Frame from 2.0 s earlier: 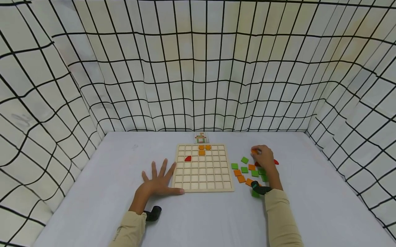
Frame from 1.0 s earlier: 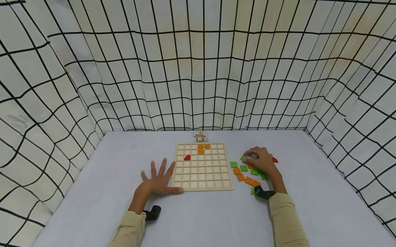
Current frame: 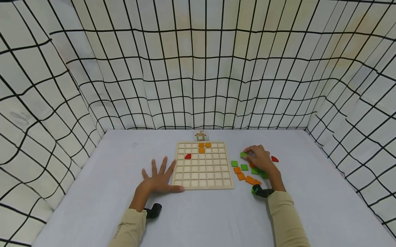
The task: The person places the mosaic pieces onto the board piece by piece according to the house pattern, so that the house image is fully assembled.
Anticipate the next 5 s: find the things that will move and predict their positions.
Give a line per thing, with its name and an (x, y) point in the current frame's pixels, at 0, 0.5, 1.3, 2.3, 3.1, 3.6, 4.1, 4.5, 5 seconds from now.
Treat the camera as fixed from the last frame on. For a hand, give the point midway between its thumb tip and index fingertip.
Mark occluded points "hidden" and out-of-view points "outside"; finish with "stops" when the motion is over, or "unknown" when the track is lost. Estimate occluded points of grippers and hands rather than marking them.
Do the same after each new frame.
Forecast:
green square tile: (243, 155) (233, 154) (209, 155) (196, 156) stops
right hand: (236, 155) (225, 153) (201, 154) (188, 155) stops

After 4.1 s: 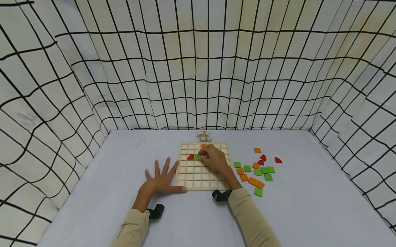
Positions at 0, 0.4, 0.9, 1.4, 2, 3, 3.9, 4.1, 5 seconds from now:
green square tile: (238, 165) (238, 165) (238, 165) (238, 165) (238, 165) (238, 162) (234, 158) (229, 158) (207, 156)
right hand: (191, 156) (191, 156) (192, 155) (206, 151) (225, 156) (230, 162) (225, 158) (221, 158) (199, 156)

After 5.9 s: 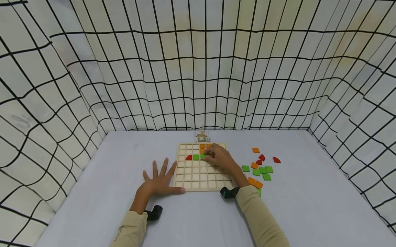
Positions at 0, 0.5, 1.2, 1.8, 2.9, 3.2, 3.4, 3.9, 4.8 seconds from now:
right hand: (196, 156) (195, 157) (196, 156) (196, 156) (216, 154) (227, 155) (231, 159) (236, 167) (236, 165)

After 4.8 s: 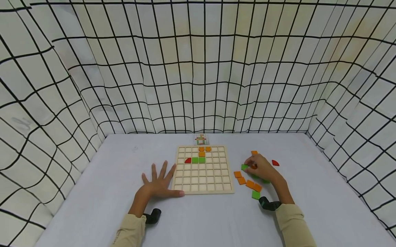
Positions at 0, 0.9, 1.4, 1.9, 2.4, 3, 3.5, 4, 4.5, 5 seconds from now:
green square tile: (244, 167) (229, 163) (219, 161) (211, 160) stops
right hand: (235, 168) (221, 164) (211, 161) (204, 160) stops

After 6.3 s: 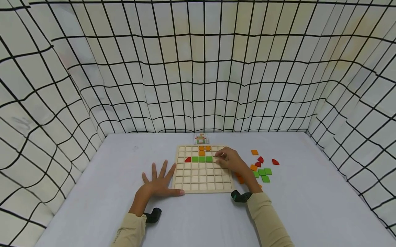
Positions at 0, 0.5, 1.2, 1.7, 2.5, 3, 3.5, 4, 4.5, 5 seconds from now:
green square tile: (209, 159) (209, 159) (208, 159) (209, 159) (231, 156) (234, 157) stops
red quarter-circle tile: hidden hidden hidden hidden hidden hidden (261, 159) (261, 156) (250, 152) (229, 155)
right hand: (208, 157) (207, 158) (202, 159) (202, 158) (222, 150) (242, 153) (251, 157) (250, 157) (240, 154) (219, 156)

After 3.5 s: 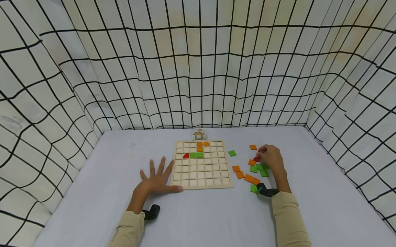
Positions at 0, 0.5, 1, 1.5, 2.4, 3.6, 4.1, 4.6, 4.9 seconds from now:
red quarter-circle tile: (259, 154) (259, 152) (248, 148) (227, 151) (208, 153) stops
right hand: (250, 152) (248, 153) (238, 149) (217, 152) (198, 155) (198, 155) (208, 150) (231, 149) (242, 153)

